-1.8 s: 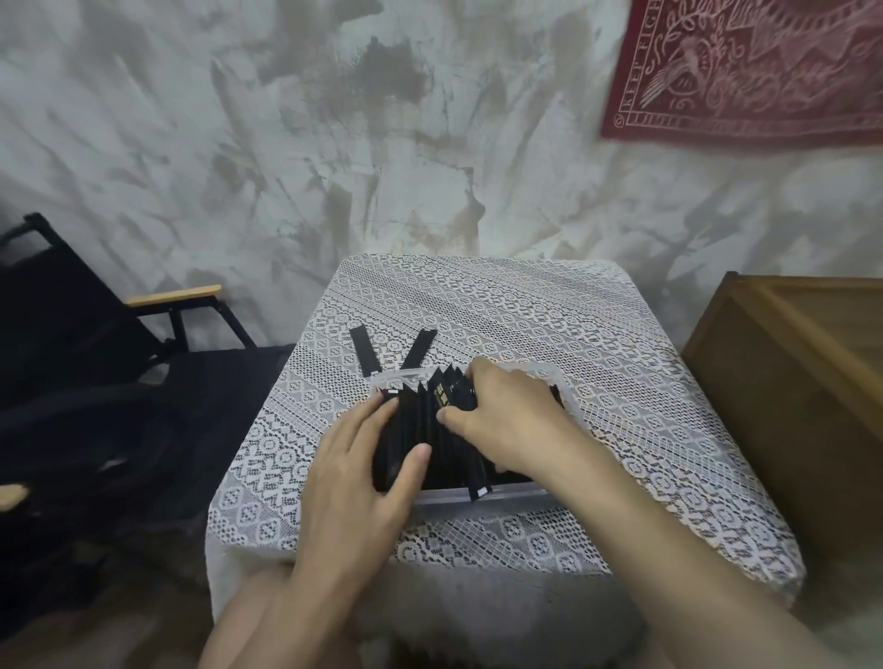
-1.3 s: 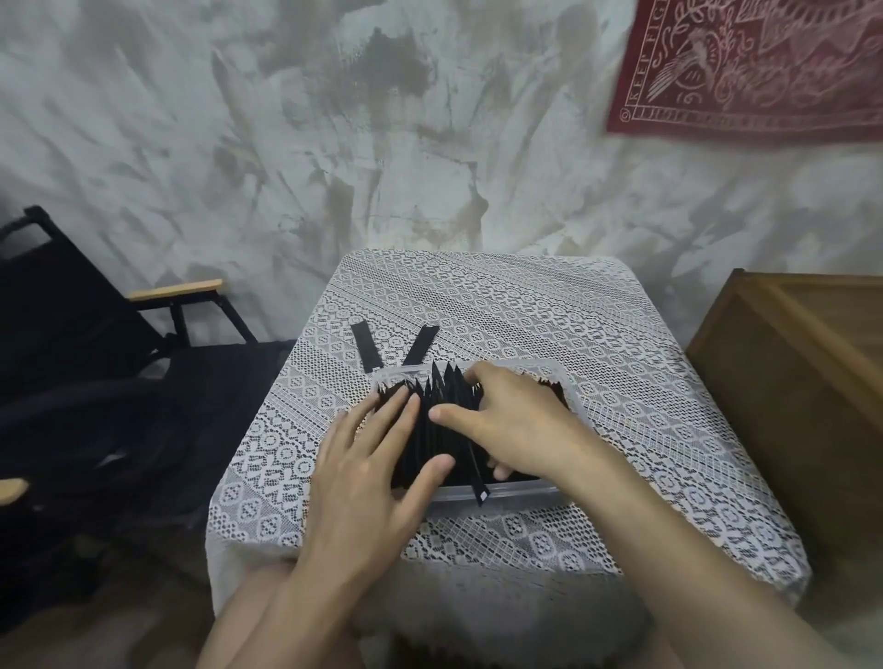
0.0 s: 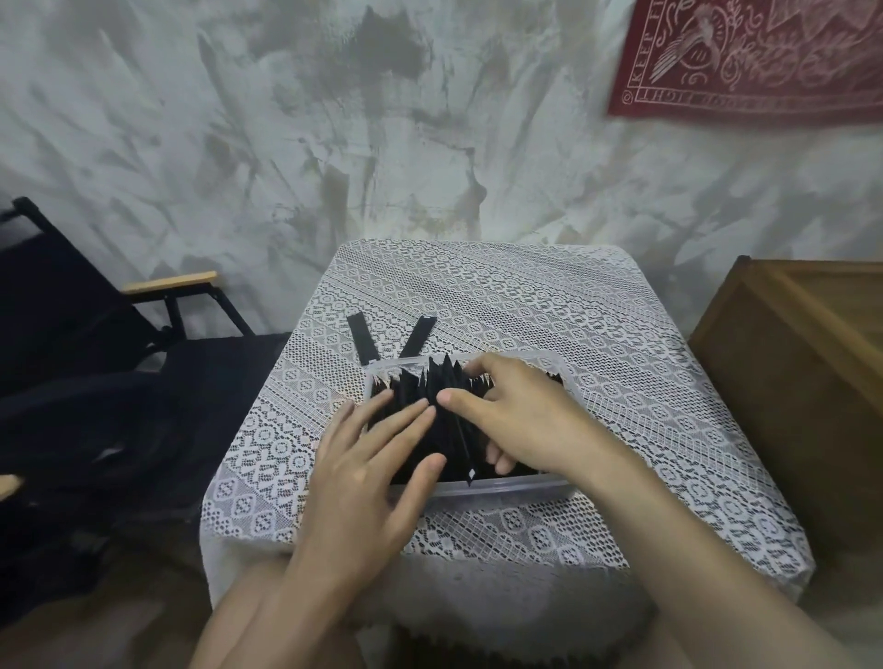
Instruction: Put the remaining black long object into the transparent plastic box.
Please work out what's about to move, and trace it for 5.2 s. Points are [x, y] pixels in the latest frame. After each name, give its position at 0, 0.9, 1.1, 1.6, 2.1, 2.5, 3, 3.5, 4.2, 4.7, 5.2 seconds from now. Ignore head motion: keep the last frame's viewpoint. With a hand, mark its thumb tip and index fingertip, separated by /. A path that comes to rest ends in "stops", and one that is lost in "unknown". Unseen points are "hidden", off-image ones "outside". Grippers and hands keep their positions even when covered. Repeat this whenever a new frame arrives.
black packets with gold lettering: [459, 419] [460, 414] [457, 415] [461, 419] [493, 414] [468, 417] [478, 421] [478, 421] [474, 417] [470, 417] [467, 419]
left hand: [436, 448]/[432, 406] [457, 457]/[443, 402] [457, 457]/[443, 399] [455, 450]/[443, 404] [457, 443]/[444, 396] [461, 451]/[449, 406] [462, 450]/[455, 404] [460, 445]/[454, 392] [447, 438]/[448, 397] [441, 437]/[449, 402] [453, 448]/[454, 407]
right hand: [442, 389]/[460, 368] [450, 405]/[459, 363] [451, 394]/[457, 364] [454, 399]/[457, 370] [486, 387]/[484, 348] [451, 390]/[456, 355] [507, 386]/[516, 372] [498, 400]/[508, 380] [464, 409]/[491, 421] [462, 393]/[483, 424] [451, 391]/[476, 418]

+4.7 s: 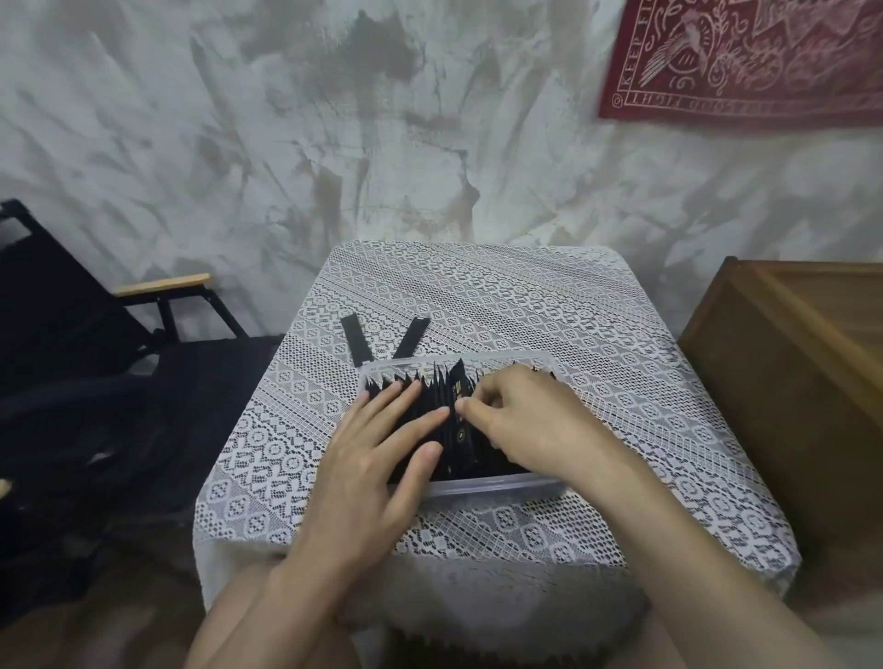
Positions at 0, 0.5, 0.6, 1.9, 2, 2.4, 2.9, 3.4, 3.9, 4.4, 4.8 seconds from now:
black stick packet: [411, 339] [411, 339] [411, 339] [411, 339] [411, 339] [408, 341] [383, 326] [356, 342] [362, 319] [527, 342] [571, 399]
black stick packet: [356, 339] [356, 339] [356, 339] [356, 339] [356, 339] [356, 339] [356, 339] [354, 343] [358, 321] [519, 347] [575, 411]
left hand: [433, 437]/[442, 402] [446, 447]/[447, 407] [447, 445]/[444, 404] [447, 433]/[439, 386] [448, 434]/[440, 386] [444, 433]/[440, 390] [447, 435]/[443, 394] [445, 434]/[441, 395] [446, 434]/[442, 394] [451, 434]/[445, 388] [465, 430]/[458, 381]
right hand: [454, 393]/[476, 423] [444, 391]/[469, 417] [447, 390]/[472, 415] [494, 378]/[515, 392] [474, 345]/[491, 355] [411, 341]/[394, 334] [381, 327]/[390, 322] [351, 343]/[366, 337] [361, 321]/[366, 318] [519, 342]/[518, 339] [557, 388]/[584, 410]

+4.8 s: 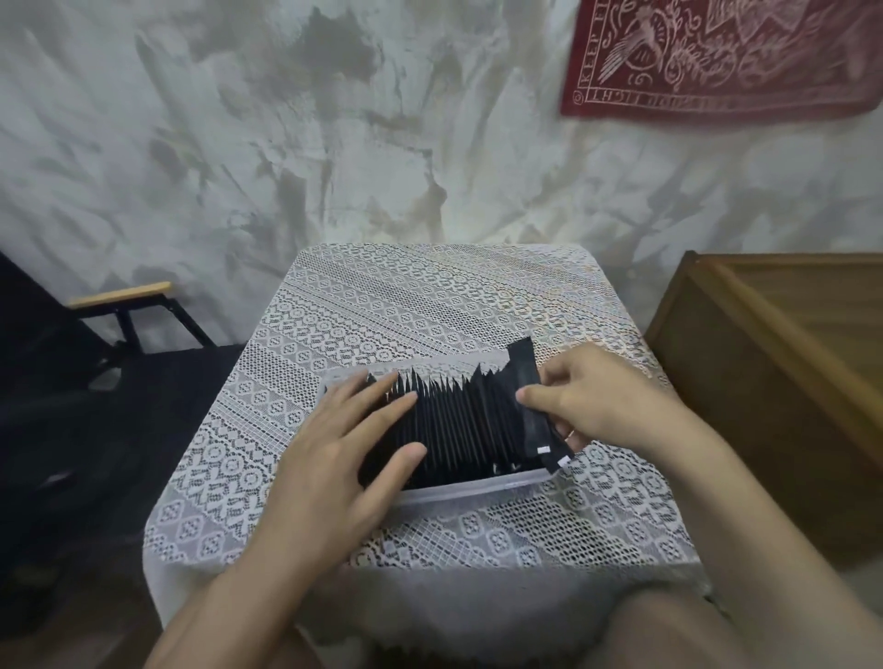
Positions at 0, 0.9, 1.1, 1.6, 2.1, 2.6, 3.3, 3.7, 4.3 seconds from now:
black stick packet: [531, 400] [522, 400] [522, 402] [516, 411] [518, 414] [516, 419] [527, 403] [512, 411] [503, 418]
black stick packet: [535, 412] [528, 413] [527, 413] [520, 418] [503, 414] [499, 420] [520, 403] [503, 411] [494, 417]
left hand: [420, 438]/[416, 386] [429, 441]/[424, 405] [428, 440]/[423, 403] [425, 438]/[423, 402] [427, 439]/[422, 402] [425, 440]/[423, 402] [425, 442]/[423, 402] [426, 443]/[428, 399] [407, 445]/[410, 405]
right hand: [518, 389]/[545, 410] [514, 385]/[534, 411] [515, 400]/[530, 416] [511, 403]/[521, 399] [516, 390]/[521, 402] [478, 390]/[510, 411] [529, 385]/[539, 408] [501, 390]/[515, 413] [497, 400]/[508, 412]

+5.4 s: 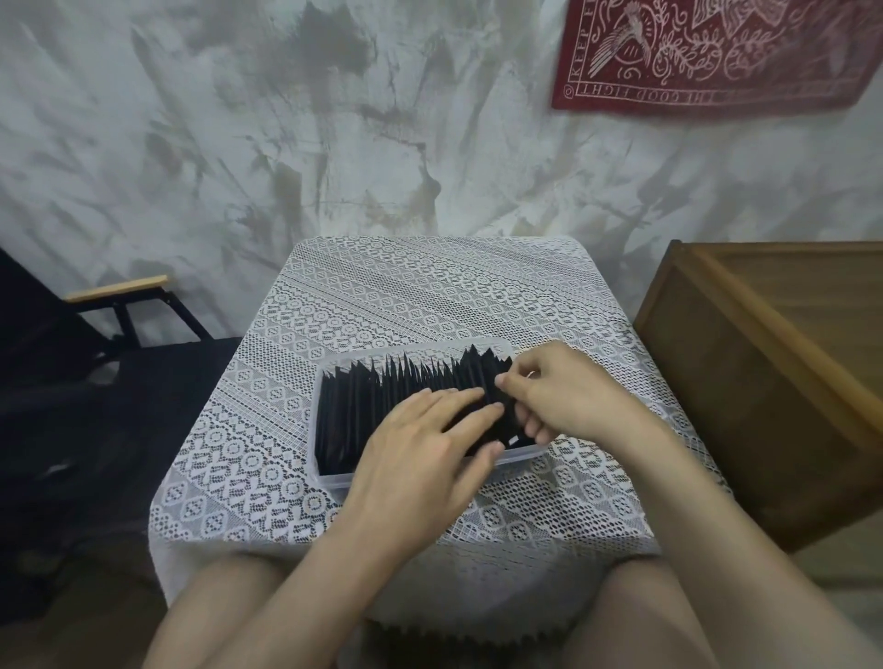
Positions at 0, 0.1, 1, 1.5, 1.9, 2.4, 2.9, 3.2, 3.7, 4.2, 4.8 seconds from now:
left hand: [493, 442]/[490, 405] [493, 443]/[490, 407] [504, 444]/[491, 419] [502, 444]/[487, 414] [499, 444]/[484, 408] [497, 443]/[484, 400] [472, 446]/[465, 402] [458, 449]/[457, 404] [448, 439]/[450, 402] [393, 431]/[356, 365] [397, 422]/[380, 364]
right hand: [498, 376]/[512, 404] [507, 376]/[517, 402] [514, 373]/[528, 400] [505, 376]/[525, 399] [492, 375]/[506, 392] [496, 384]/[508, 409] [469, 362]/[481, 378] [473, 373]/[485, 392] [458, 383]/[490, 404] [463, 374]/[483, 378] [454, 370]/[461, 337]

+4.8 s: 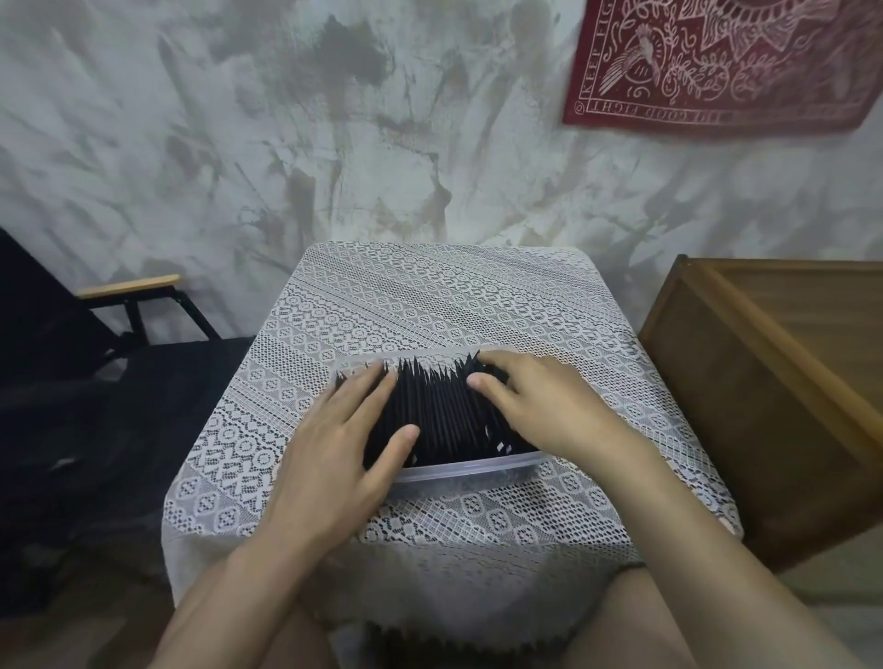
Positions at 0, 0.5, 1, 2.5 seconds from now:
transparent plastic box of black packets: [436, 418] [436, 418] [432, 428] [443, 398]
left hand: [412, 423]/[394, 367] [408, 431]/[396, 369] [383, 442]/[362, 365] [399, 421]/[358, 351]
right hand: [466, 375]/[472, 343] [465, 389]/[477, 349] [499, 387]/[500, 374] [542, 392]/[542, 350]

